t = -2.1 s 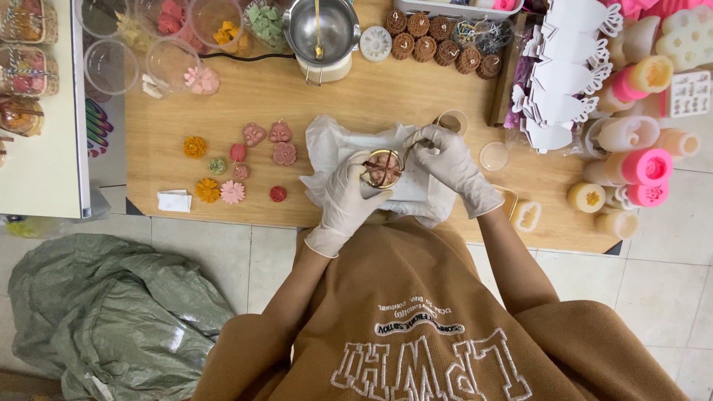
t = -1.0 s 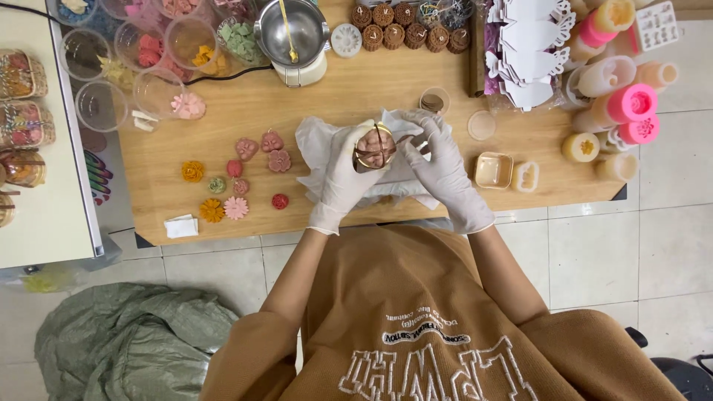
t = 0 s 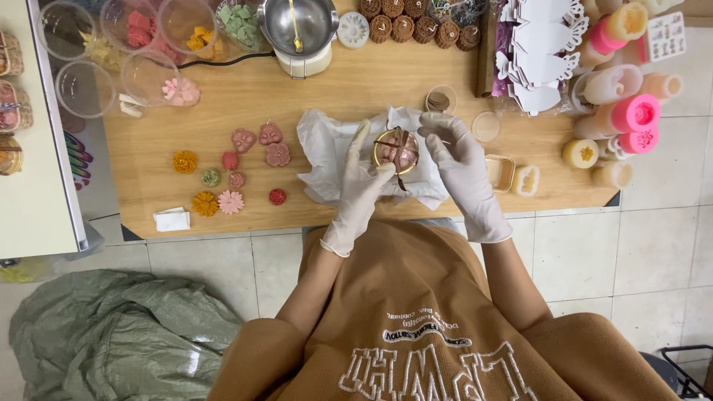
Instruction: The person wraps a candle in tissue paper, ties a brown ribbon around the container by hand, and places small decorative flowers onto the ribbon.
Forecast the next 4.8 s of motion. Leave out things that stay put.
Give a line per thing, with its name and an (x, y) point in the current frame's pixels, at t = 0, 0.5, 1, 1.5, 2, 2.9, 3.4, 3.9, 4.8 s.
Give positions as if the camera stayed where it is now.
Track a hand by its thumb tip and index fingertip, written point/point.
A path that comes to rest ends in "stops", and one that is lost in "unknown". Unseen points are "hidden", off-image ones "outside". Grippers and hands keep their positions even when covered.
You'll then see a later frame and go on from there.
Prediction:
clear gold-rimmed container with pink candle: (396, 151) (400, 143) (387, 141) (377, 141) (370, 149) stops
brown ribbon: (400, 148) (408, 139) (404, 136) (382, 136) (373, 146) (374, 147) (379, 146) stops
left hand: (394, 169)/(369, 124) (408, 161)/(391, 116) (397, 159)/(379, 116) (386, 160)/(369, 119) (378, 174)/(345, 119) (380, 173)/(333, 120) (385, 172)/(339, 124) (390, 175)/(344, 126) (350, 151)/(340, 129)
right hand: (427, 136)/(424, 116) (423, 145)/(428, 135) (433, 132)/(437, 129) (425, 142)/(429, 137) (502, 114)/(498, 119) (409, 153)/(406, 156) (388, 150)/(396, 143) (388, 156)/(387, 153) (382, 149)/(384, 154)

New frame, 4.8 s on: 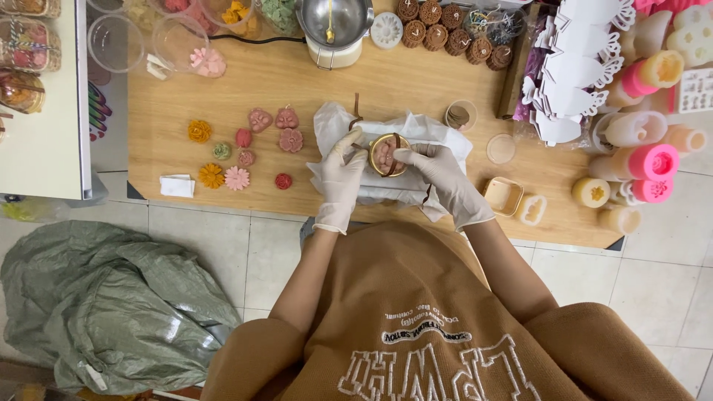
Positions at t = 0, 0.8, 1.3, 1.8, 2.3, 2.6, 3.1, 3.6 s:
clear gold-rimmed container with pink candle: (389, 155) (396, 145) (394, 136) (394, 138) (392, 143) (392, 149) (399, 163) (400, 93)
brown ribbon: (397, 148) (402, 150) (397, 145) (395, 149) (399, 150) (399, 158) (408, 153) (403, 88)
left hand: (365, 151)/(359, 128) (360, 169)/(345, 136) (374, 152)/(372, 138) (381, 166)/(380, 159) (361, 159)/(375, 163) (372, 153)/(371, 149) (416, 171)/(425, 128) (415, 89)/(421, 58)
right hand: (398, 153)/(398, 158) (410, 141)/(410, 150) (413, 130)/(411, 145) (411, 133)/(419, 151) (408, 141)/(418, 154) (409, 148)/(413, 159) (417, 164)/(407, 154) (441, 79)/(454, 30)

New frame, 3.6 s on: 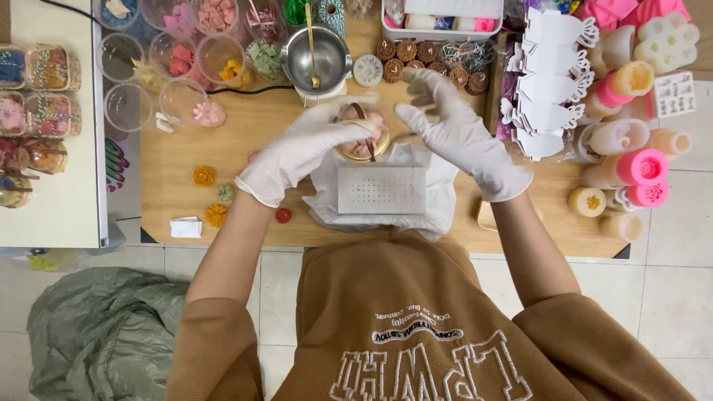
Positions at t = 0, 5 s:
brown ribbon: (364, 128) outside
right hand: (395, 118)/(403, 80) (388, 48)/(406, 53)

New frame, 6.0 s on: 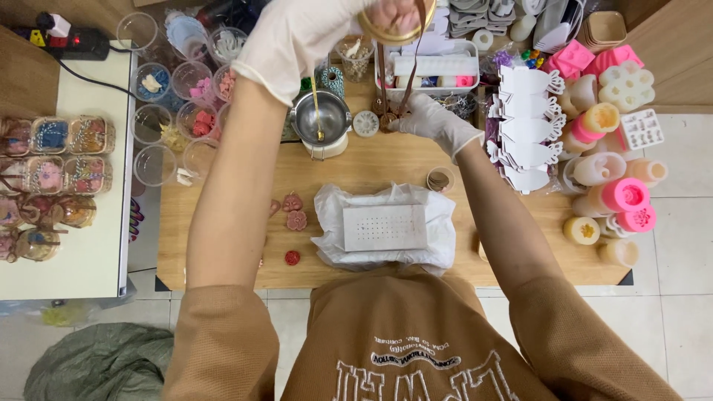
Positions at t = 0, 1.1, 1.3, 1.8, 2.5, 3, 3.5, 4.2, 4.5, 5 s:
clear gold-rimmed container with pink candle: hidden (378, 149) (380, 151) (382, 151) (382, 155) (387, 154) (390, 152) (399, 158) (406, 166) (411, 177)
brown ribbon: (412, 65) (384, 155) (388, 157) (389, 157) (383, 159) (389, 159) (393, 158) (402, 163) (410, 171) (413, 180)
right hand: (393, 123)/(386, 96) (397, 181)/(391, 160) (397, 183)/(392, 165) (396, 182)/(392, 164) (391, 186)/(388, 172) (393, 185)/(391, 171) (396, 183)/(392, 173) (403, 179)/(399, 173) (408, 171)/(404, 172) (413, 181)/(411, 177)

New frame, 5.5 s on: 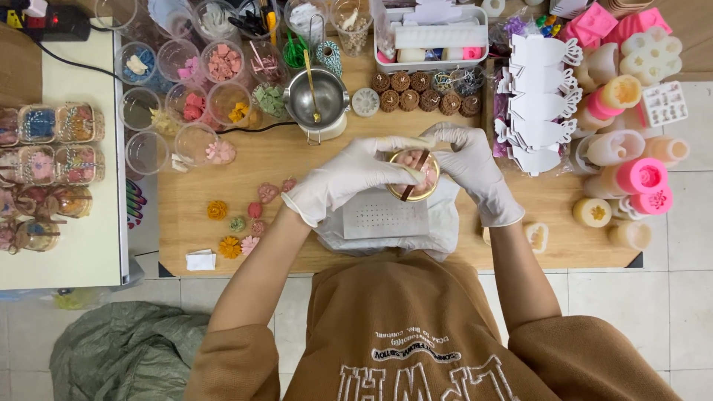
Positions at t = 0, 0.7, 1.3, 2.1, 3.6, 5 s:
clear gold-rimmed container with pink candle: (413, 174) (418, 198) (420, 200) (419, 205) (380, 151) (387, 216)
brown ribbon: (417, 173) (421, 196) (425, 198) (424, 202) (378, 148) (388, 214)
left hand: (416, 179)/(427, 145) (417, 205)/(421, 183) (420, 212)/(420, 179) (417, 211)/(416, 182) (378, 151)/(376, 145) (364, 211)/(362, 207)
right hand: (424, 156)/(420, 142) (409, 168)/(401, 154) (406, 164)/(399, 150) (411, 156)/(410, 146) (413, 161)/(412, 165) (388, 217)/(396, 219)

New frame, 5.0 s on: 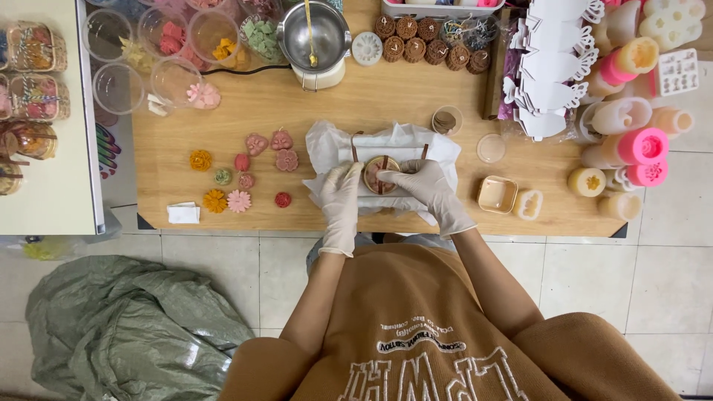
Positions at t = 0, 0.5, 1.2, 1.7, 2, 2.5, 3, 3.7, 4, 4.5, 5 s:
left hand: (354, 167)/(353, 164) (359, 173)/(357, 171) (386, 193)/(378, 162) (389, 192)/(384, 156) (389, 191)/(383, 156) (390, 194)/(387, 161) (390, 195)/(386, 163) (389, 194)/(374, 154) (387, 201)/(374, 156) (350, 174)/(351, 162) (375, 162)/(374, 141)
right hand: (382, 177)/(390, 178) (378, 178)/(402, 161) (379, 184)/(410, 161) (419, 178)/(425, 174) (421, 175)/(431, 171) (424, 172)/(436, 184) (424, 179)/(426, 177) (401, 178)/(412, 158) (377, 196)/(380, 168) (382, 189)/(383, 164) (384, 190)/(393, 144)

